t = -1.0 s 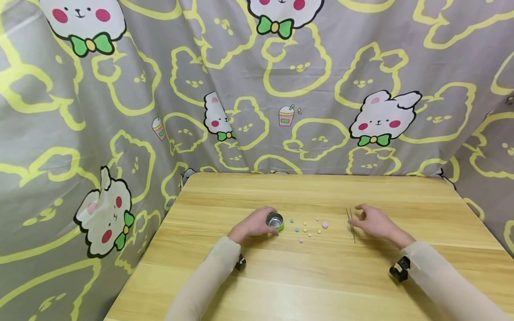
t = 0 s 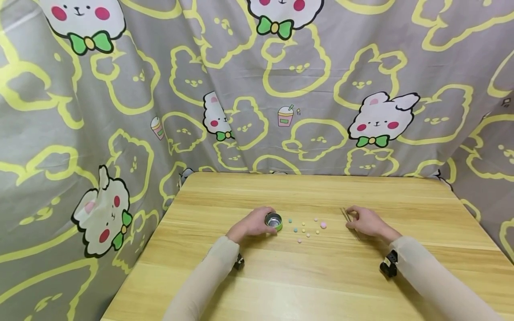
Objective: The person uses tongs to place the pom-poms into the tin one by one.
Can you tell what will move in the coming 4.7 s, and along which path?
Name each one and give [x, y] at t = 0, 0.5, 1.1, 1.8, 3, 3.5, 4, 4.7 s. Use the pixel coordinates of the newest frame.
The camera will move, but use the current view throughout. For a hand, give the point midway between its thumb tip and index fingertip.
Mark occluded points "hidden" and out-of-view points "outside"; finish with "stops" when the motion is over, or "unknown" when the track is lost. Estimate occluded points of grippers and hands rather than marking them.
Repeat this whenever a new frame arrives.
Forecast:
metal tongs: [346, 216] [347, 215] [348, 214] [341, 220] [336, 222] [335, 222] [334, 220] [331, 216]
right hand: [348, 219] [349, 218] [351, 221] [342, 223] [337, 226] [337, 227] [337, 226] [333, 220]

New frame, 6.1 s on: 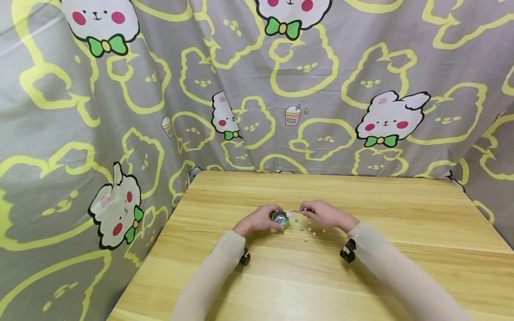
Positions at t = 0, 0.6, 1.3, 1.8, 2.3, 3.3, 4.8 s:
metal tongs: [300, 211] [294, 212] [292, 211] [306, 206] [328, 205] [335, 216] [333, 215]
right hand: [302, 214] [296, 215] [294, 215] [306, 209] [329, 208] [337, 219] [335, 218]

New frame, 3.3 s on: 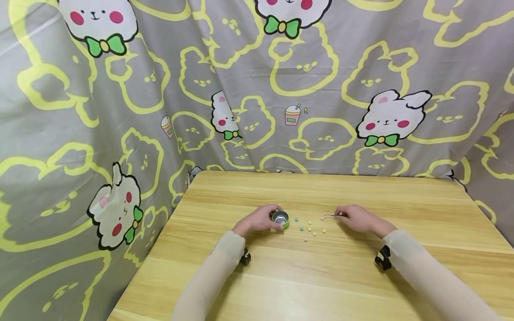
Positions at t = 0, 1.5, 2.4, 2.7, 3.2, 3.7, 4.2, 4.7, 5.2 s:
metal tongs: [335, 216] [333, 215] [321, 209] [314, 207] [303, 208] [293, 210] [292, 211] [296, 210] [314, 210]
small pink pom-pom: [322, 218] [322, 217] [310, 210] [303, 209] [291, 210] [283, 213] hidden hidden hidden
right hand: [337, 219] [335, 218] [322, 213] [315, 210] [304, 211] [295, 212] [293, 213] [298, 212] [315, 214]

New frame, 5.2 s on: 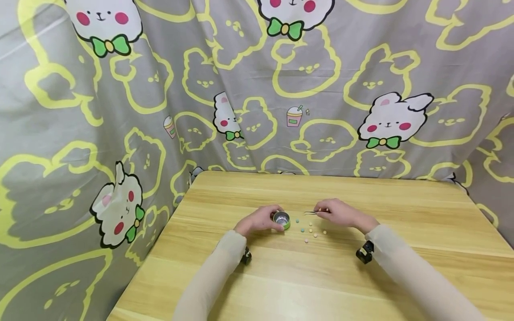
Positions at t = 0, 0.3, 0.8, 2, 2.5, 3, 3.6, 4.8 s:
metal tongs: [316, 211] [327, 217] [336, 223] [337, 229] [335, 226] [331, 219] [320, 214] [294, 212]
small yellow pom-pom: [324, 232] [324, 232] [324, 232] [326, 232] [325, 229] [320, 221] [308, 215] [285, 214]
right hand: [316, 215] [329, 220] [338, 227] [339, 233] [338, 228] [333, 222] [322, 216] [297, 213]

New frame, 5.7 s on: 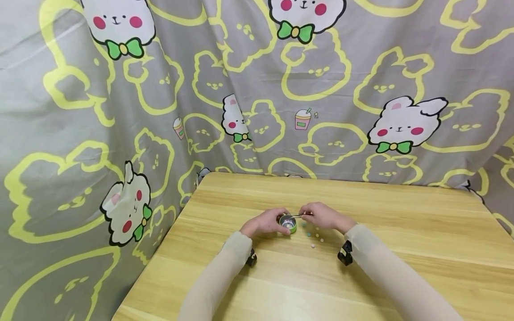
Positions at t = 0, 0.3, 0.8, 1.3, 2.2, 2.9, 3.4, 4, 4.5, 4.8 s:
metal tongs: [299, 215] [303, 214] [322, 221] [334, 232] [333, 237] [334, 237] [334, 236] [329, 225] [317, 219] [310, 216]
small white pom-pom: [322, 240] [322, 240] [322, 240] [322, 240] [322, 240] [324, 240] [323, 239] [318, 227] [306, 220] [299, 218]
right hand: [301, 218] [306, 216] [323, 224] [336, 235] [335, 241] [338, 241] [337, 239] [331, 228] [320, 221] [312, 219]

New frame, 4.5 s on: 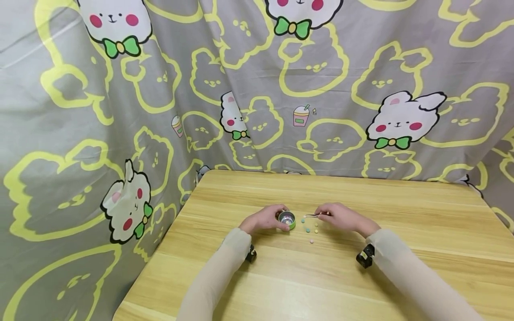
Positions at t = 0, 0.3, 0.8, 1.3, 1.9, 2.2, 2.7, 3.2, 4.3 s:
metal tongs: [316, 215] [309, 212] [302, 211] [299, 212] [300, 212] [306, 214] [317, 225] [322, 235] [323, 237]
small white pom-pom: [304, 217] [297, 214] [292, 213] [289, 216] hidden hidden hidden hidden hidden
right hand: [318, 217] [310, 215] [305, 214] [302, 215] [302, 215] [308, 218] [320, 228] [325, 238] [326, 239]

